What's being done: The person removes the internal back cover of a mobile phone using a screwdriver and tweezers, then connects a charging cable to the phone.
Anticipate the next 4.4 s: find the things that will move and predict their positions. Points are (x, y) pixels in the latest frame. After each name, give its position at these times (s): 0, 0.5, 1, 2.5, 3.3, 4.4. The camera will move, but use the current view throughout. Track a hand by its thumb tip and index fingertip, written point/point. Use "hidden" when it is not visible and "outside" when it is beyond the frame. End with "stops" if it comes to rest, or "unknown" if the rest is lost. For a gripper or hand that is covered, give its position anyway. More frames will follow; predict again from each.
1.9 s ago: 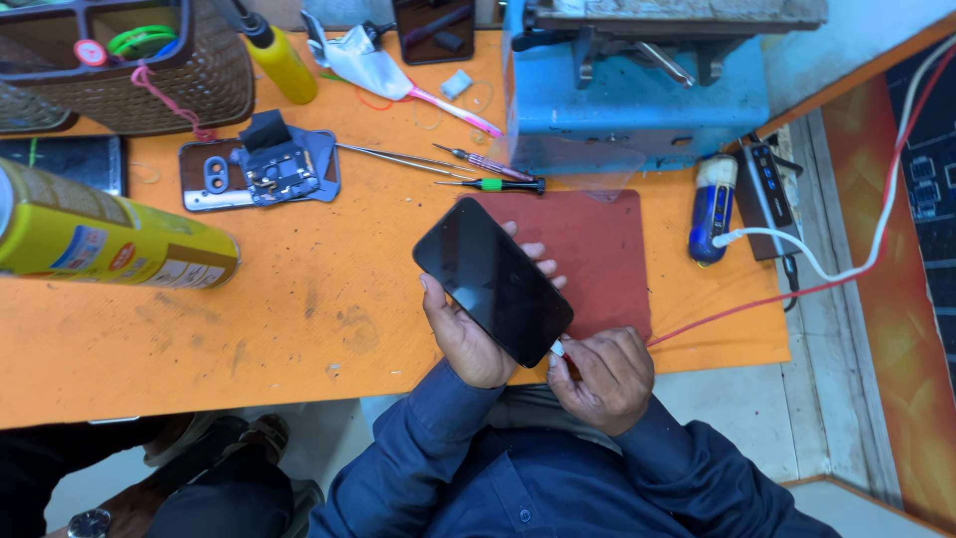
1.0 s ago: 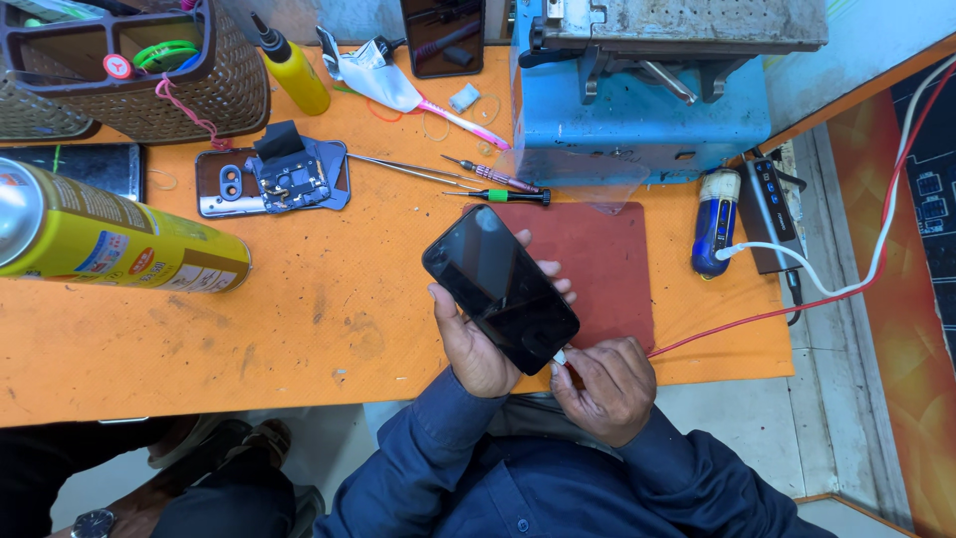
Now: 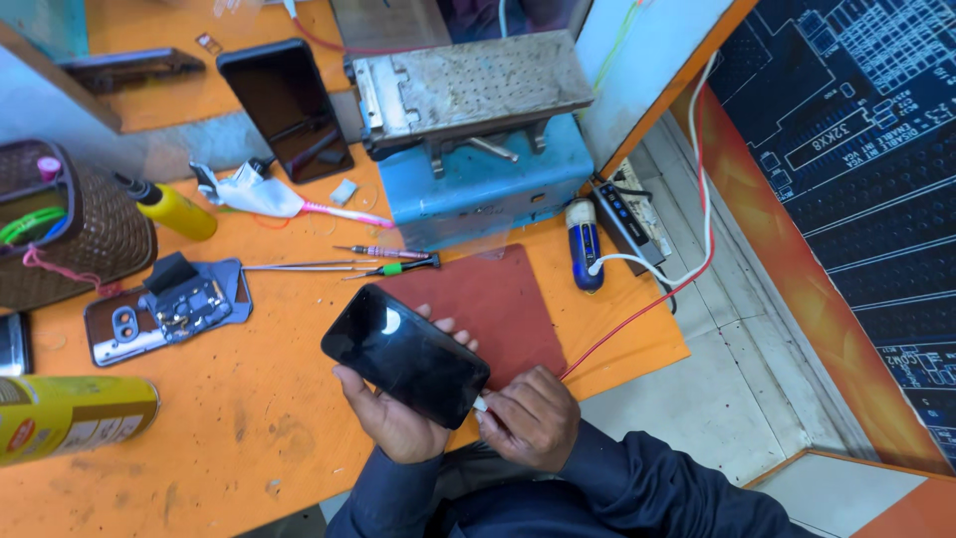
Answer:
red charging cable: (639, 314) (664, 310) (673, 322) (673, 322) (630, 330) (639, 320)
right hand: (484, 408)/(489, 397) (488, 423)/(495, 396) (674, 259)/(698, 210) outside (491, 425)/(496, 410) (493, 429)/(501, 422)

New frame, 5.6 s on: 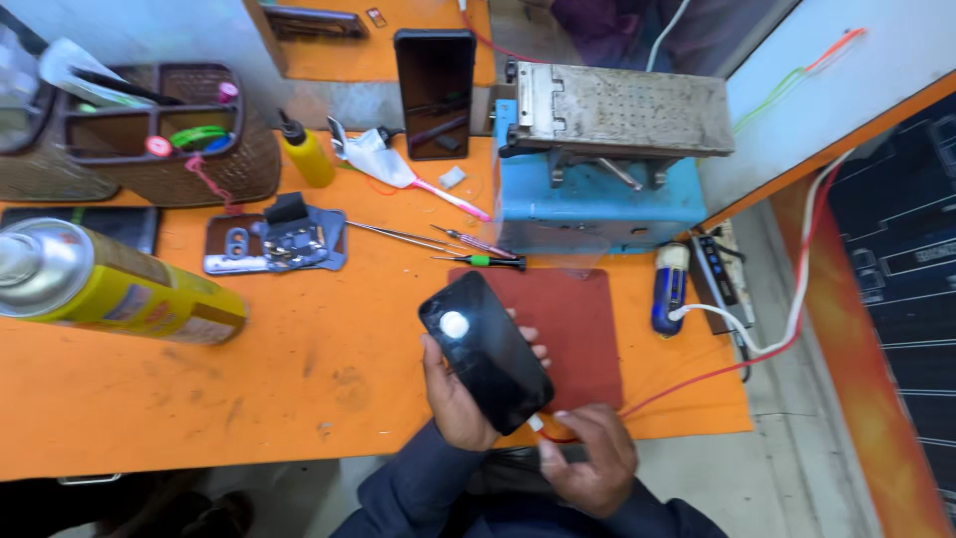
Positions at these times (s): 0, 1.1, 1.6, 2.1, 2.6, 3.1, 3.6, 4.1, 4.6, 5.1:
black smartphone: (485, 353) (487, 353) (484, 350) (485, 345) (484, 345) (477, 352) (498, 369) (502, 367) (513, 353) (504, 345)
left hand: (418, 340)/(505, 316) (421, 334)/(511, 314) (420, 334)/(506, 313) (422, 329)/(503, 310) (422, 329)/(502, 311) (408, 326)/(495, 311) (420, 339)/(519, 327) (421, 338)/(527, 330) (468, 350)/(522, 311) (481, 348)/(503, 306)
right hand: (541, 436)/(562, 412) (533, 438)/(549, 430) (533, 436)/(546, 417) (537, 433)/(549, 416) (536, 435)/(549, 420) (540, 444)/(554, 430) (542, 455)/(559, 443) (541, 453)/(557, 444) (558, 440)/(565, 432) (560, 436)/(564, 428)

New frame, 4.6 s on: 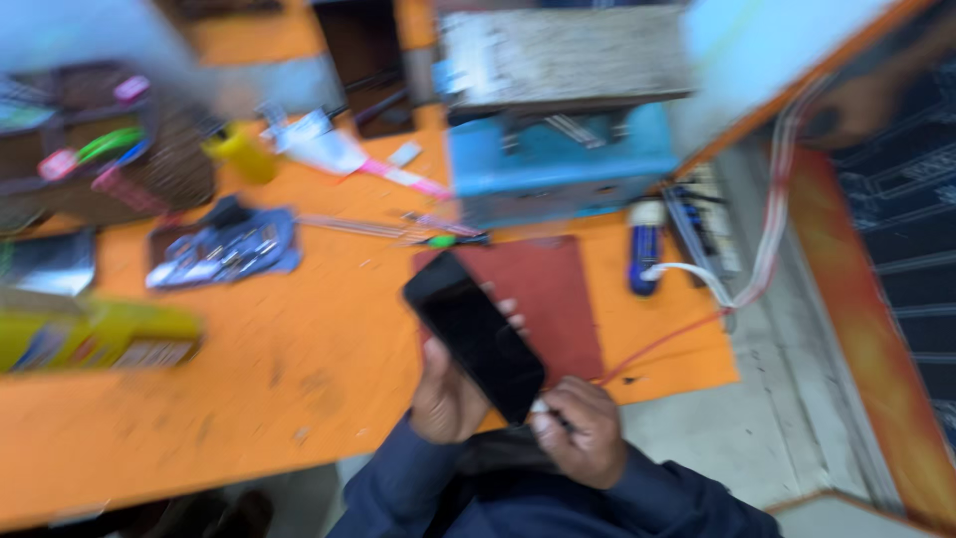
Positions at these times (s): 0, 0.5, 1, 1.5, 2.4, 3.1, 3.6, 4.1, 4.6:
black smartphone: (474, 336) (479, 328) (481, 332) (475, 325) (435, 337) stops
red charging cable: (692, 327) (717, 322) (726, 324) (719, 316) (664, 334) (664, 334) (666, 336) (677, 327) (669, 332)
left hand: (423, 343)/(480, 290) (438, 337)/(463, 287) (442, 340)/(467, 292) (425, 335)/(471, 284) (389, 328)/(476, 287) (388, 329)/(478, 290) (393, 332)/(470, 289) (388, 326)/(469, 284) (390, 322)/(473, 283)
right hand: (535, 416)/(542, 405) (534, 412)/(540, 403) (527, 416)/(537, 403) (526, 408)/(537, 395) (509, 407)/(520, 399) stops

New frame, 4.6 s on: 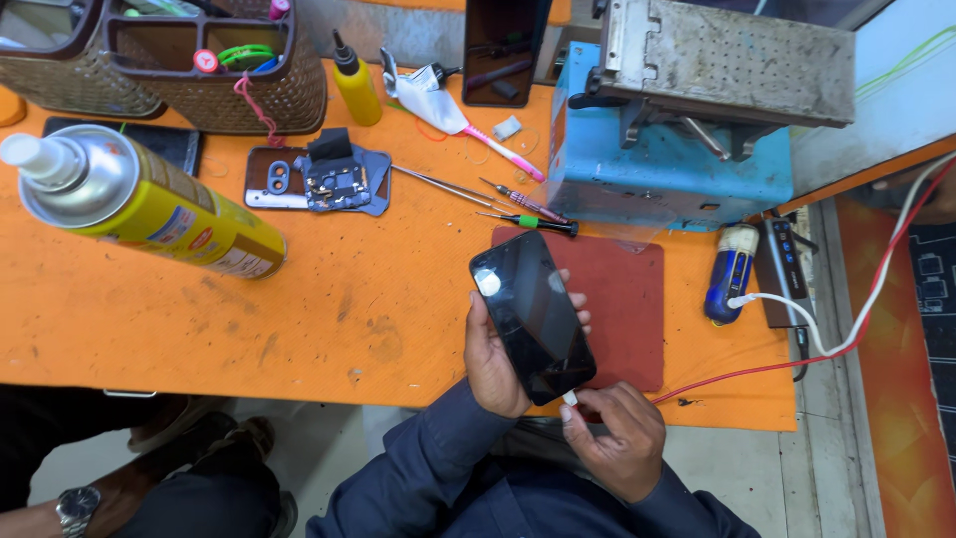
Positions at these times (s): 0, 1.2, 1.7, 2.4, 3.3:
black smartphone: (533, 317) (534, 319) (539, 318) (558, 308) (573, 322)
left hand: (467, 293)/(555, 274) (467, 304)/(562, 286) (477, 307)/(560, 276) (461, 369)/(468, 361) outside/(522, 433)
right hand: (565, 406)/(578, 396) (547, 411)/(594, 346) (553, 396)/(602, 310) (570, 371)/(613, 296) (799, 419)/(840, 400)

